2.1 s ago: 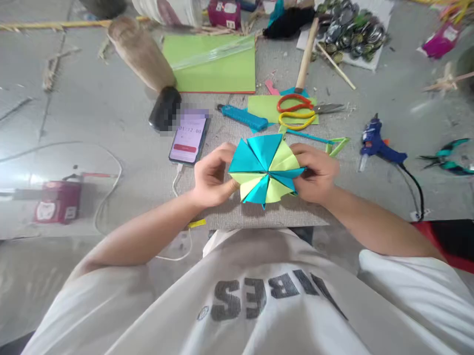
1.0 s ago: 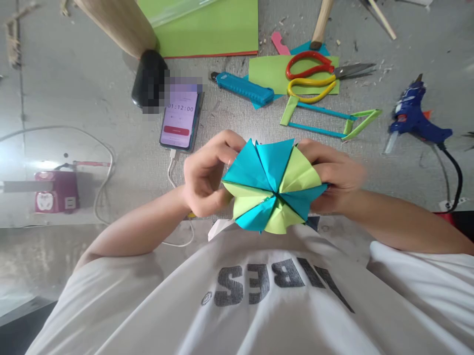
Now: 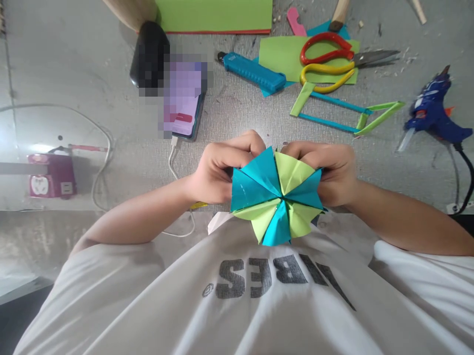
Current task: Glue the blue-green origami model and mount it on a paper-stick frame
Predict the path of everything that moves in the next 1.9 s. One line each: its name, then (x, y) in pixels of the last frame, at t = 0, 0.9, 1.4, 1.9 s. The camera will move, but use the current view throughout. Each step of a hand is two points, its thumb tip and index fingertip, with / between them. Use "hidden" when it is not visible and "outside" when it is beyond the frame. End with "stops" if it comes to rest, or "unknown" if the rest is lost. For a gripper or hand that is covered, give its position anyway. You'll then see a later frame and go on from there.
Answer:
blue-green origami model: (278, 195) (300, 138) (275, 147) (281, 158)
left hand: (270, 214)/(247, 189) (275, 186)/(254, 150) (269, 169)/(237, 150) (280, 178)/(247, 158)
right hand: (280, 195)/(291, 192) (306, 156)/(311, 159) (305, 163)/(309, 137) (293, 179)/(302, 175)

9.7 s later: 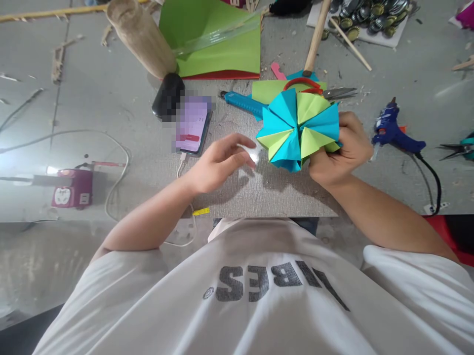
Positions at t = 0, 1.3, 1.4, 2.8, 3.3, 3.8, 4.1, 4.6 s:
blue-green origami model: (299, 128) (319, 127) (318, 128) (309, 166) (278, 182) (271, 166) (276, 174) (276, 170)
left hand: (250, 157)/(250, 157) (227, 141)/(237, 127) (229, 140)/(237, 130) (184, 200)/(176, 163) (269, 195)/(260, 183) unknown
right hand: (305, 138)/(302, 138) (328, 132)/(318, 129) (329, 135)/(324, 132) (324, 173)/(322, 171) (298, 173)/(299, 170) (288, 176)/(295, 172) (288, 182)/(301, 185) (289, 172)/(296, 176)

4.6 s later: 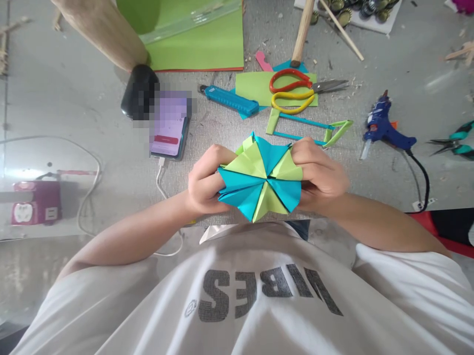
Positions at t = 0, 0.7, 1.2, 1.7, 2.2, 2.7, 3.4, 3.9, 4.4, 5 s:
blue-green origami model: (261, 178) (247, 150) (258, 158) (264, 167) (262, 166) (259, 163) (267, 157) (269, 147) (269, 158) (257, 138)
left hand: (252, 198)/(238, 187) (234, 166)/(226, 174) (239, 176)/(234, 175) unknown
right hand: (273, 182)/(282, 185) (261, 178)/(268, 166) (274, 166)/(269, 161) (268, 172)/(269, 171) (260, 178)/(269, 173) (265, 182)/(270, 175) (279, 152)/(288, 151) (282, 166)/(276, 165) (279, 141)/(284, 140) (290, 124)/(298, 116)

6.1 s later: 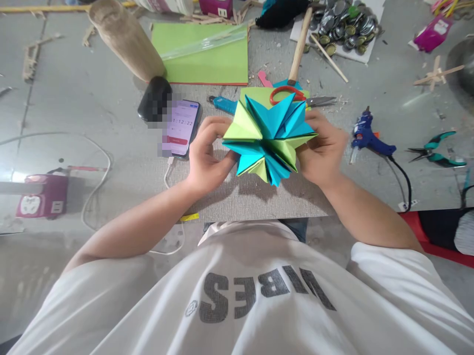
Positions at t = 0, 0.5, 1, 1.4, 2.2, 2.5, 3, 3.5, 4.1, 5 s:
blue-green origami model: (270, 137) (269, 146) (262, 158) (260, 160) (259, 168) (260, 168) (261, 167) (260, 138) (245, 125) (228, 110)
left hand: (243, 149)/(234, 138) (240, 160)/(238, 154) (245, 171)/(241, 160) (248, 166)/(249, 154) (252, 162)/(253, 155) (254, 171)/(254, 153) (254, 181)/(245, 168) (237, 137)/(247, 142) (227, 130)/(242, 134) (210, 122)/(223, 105)
right hand: (288, 139)/(286, 132) (287, 153)/(282, 144) (277, 158)/(272, 154) (273, 155)/(269, 151) (274, 168)/(267, 165) (268, 159)/(269, 164) (263, 172)/(272, 169) (275, 137)/(278, 149) (299, 120)/(294, 134) (340, 9)/(336, 20)

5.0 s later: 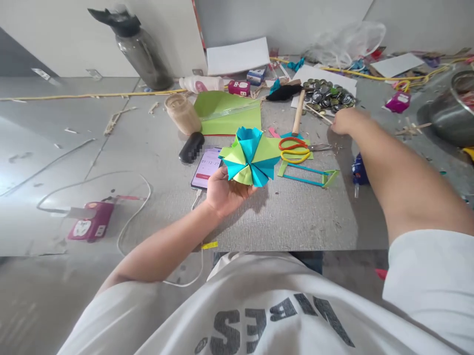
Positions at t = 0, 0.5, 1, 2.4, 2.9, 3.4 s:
blue-green origami model: (250, 157) (248, 153) (253, 150) (228, 138) (258, 149) (259, 149)
thin wooden stick: (321, 116) (319, 133) (309, 196) (280, 167) hidden hidden
left hand: (236, 165)/(246, 153) (231, 161)/(242, 158) (236, 166)/(239, 163) (231, 172)/(217, 149) unknown

